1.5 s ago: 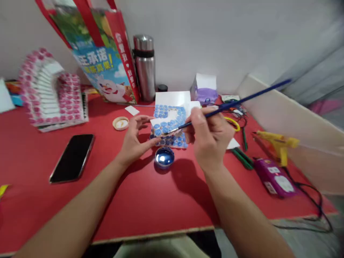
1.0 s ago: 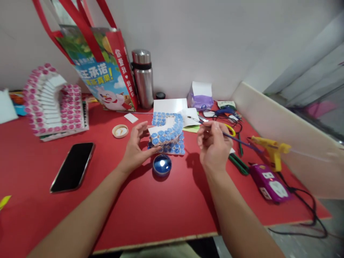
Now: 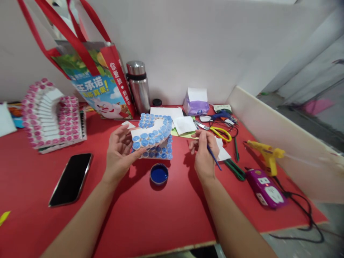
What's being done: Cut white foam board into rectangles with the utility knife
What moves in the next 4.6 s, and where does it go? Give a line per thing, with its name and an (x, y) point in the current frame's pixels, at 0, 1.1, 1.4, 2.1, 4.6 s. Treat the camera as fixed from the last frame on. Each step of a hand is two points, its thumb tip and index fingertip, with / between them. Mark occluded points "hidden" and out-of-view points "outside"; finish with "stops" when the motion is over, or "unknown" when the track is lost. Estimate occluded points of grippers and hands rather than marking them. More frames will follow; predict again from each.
blue and white staircase model: (153, 135) (164, 125) (167, 126) (168, 124) (142, 158)
blue paintbrush: (208, 147) (194, 151) (196, 151) (206, 150) (193, 151)
left hand: (146, 149)/(129, 126) (156, 134)/(130, 120) (165, 135)/(135, 124) (189, 150)/(158, 127) (124, 154)/(129, 149)
right hand: (203, 132)/(197, 133) (182, 143)/(179, 134) (183, 141)/(180, 134) (190, 138)/(190, 140) (189, 137)/(171, 146)

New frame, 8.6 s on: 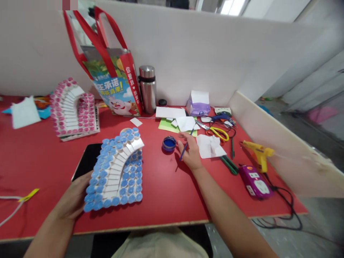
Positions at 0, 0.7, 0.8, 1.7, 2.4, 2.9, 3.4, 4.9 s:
blue and white staircase model: (117, 172) (127, 168) stops
blue paintbrush: (184, 149) (227, 132) (225, 132) hidden (197, 169) hidden hidden (171, 126)
white round jar lid: (126, 133) (126, 133) (126, 133) (126, 133) (126, 133) (126, 133) (129, 131) (169, 141)
left hand: (101, 176)/(97, 179) (109, 156)/(113, 149) (133, 147)/(136, 135) (150, 146)/(152, 149) (174, 154)/(177, 153) (108, 124)/(107, 118) (133, 134)/(133, 127) (171, 154)/(158, 135)
right hand: (179, 142)/(179, 133) (224, 121)/(206, 120) (225, 122)/(205, 122) unknown

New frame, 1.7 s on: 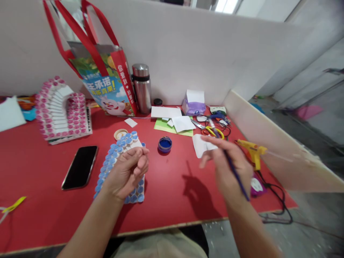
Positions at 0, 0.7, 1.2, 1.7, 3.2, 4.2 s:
blue paintbrush: hidden (194, 177) hidden hidden (169, 130) (169, 133)
white round jar lid: (121, 135) (121, 135) (121, 135) (124, 132) (166, 141) (168, 143)
left hand: (145, 149)/(148, 152) (169, 158)/(173, 156) (100, 126)/(99, 119) (128, 135)/(128, 128) (167, 154)/(154, 136) (172, 151)/(159, 135)

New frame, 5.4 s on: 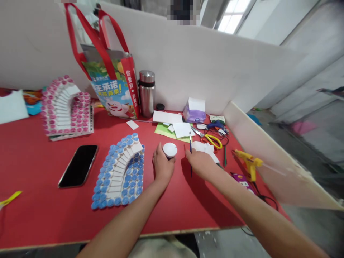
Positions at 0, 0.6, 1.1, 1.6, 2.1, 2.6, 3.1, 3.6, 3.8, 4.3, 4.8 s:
blue paintbrush: (191, 149) (196, 165) (195, 184) stops
small jar of blue paint: (169, 155) (169, 159) (170, 162) (174, 166) (176, 167) (174, 167) (174, 166) (175, 166) (175, 167) (175, 167) (174, 165)
white round jar lid: (170, 149) (170, 154) (171, 157) (176, 162) (181, 163) (177, 164) stops
left hand: (173, 158)/(161, 143) (173, 161)/(166, 151) (175, 165)/(167, 154) (180, 171)/(174, 158) (185, 172)/(176, 158) (181, 172)/(175, 161) (181, 171)/(175, 158) stops
right hand: (193, 157)/(189, 156) (198, 167)/(195, 167) (199, 165)/(194, 163) (173, 170)/(179, 159) (186, 168)/(176, 160) (176, 172)/(174, 158) (175, 170)/(176, 157) (172, 171)/(177, 158) (178, 172)/(172, 160) (178, 171)/(173, 159) (171, 170)/(177, 158)

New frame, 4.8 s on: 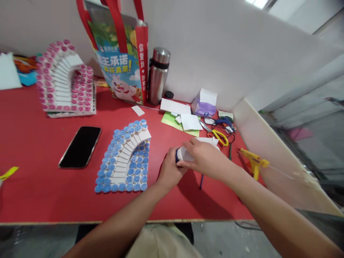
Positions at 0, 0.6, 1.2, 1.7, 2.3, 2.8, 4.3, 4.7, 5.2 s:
small jar of blue paint: (179, 157) (179, 157) (182, 163) (182, 163) (182, 162) (182, 162) (182, 162) stops
left hand: (187, 164)/(182, 150) (187, 163)/(182, 150) (195, 170)/(183, 154) (193, 170)/(185, 154) (189, 170)/(184, 152) (190, 169)/(183, 152) (194, 170)/(188, 155) stops
right hand: (180, 162)/(185, 150) (178, 162)/(185, 149) (191, 167)/(180, 153) (191, 168)/(180, 154) (186, 169)/(187, 155) (185, 167)/(188, 155) (183, 169)/(186, 153) (186, 168)/(188, 155) (187, 172)/(182, 148)

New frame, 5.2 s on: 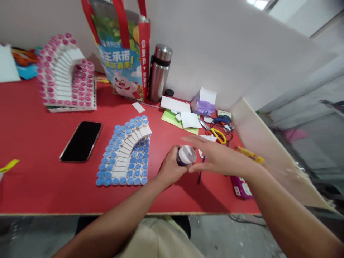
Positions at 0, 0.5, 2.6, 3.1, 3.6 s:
small jar of blue paint: (183, 159) (181, 159) (190, 90) (180, 97) (179, 96)
white round jar lid: (187, 154) (187, 156) (192, 85) (182, 93) (180, 92)
right hand: (185, 166)/(181, 143) (188, 165)/(183, 151) (187, 91)/(195, 85) (179, 97)/(184, 93) (198, 100)/(198, 102)

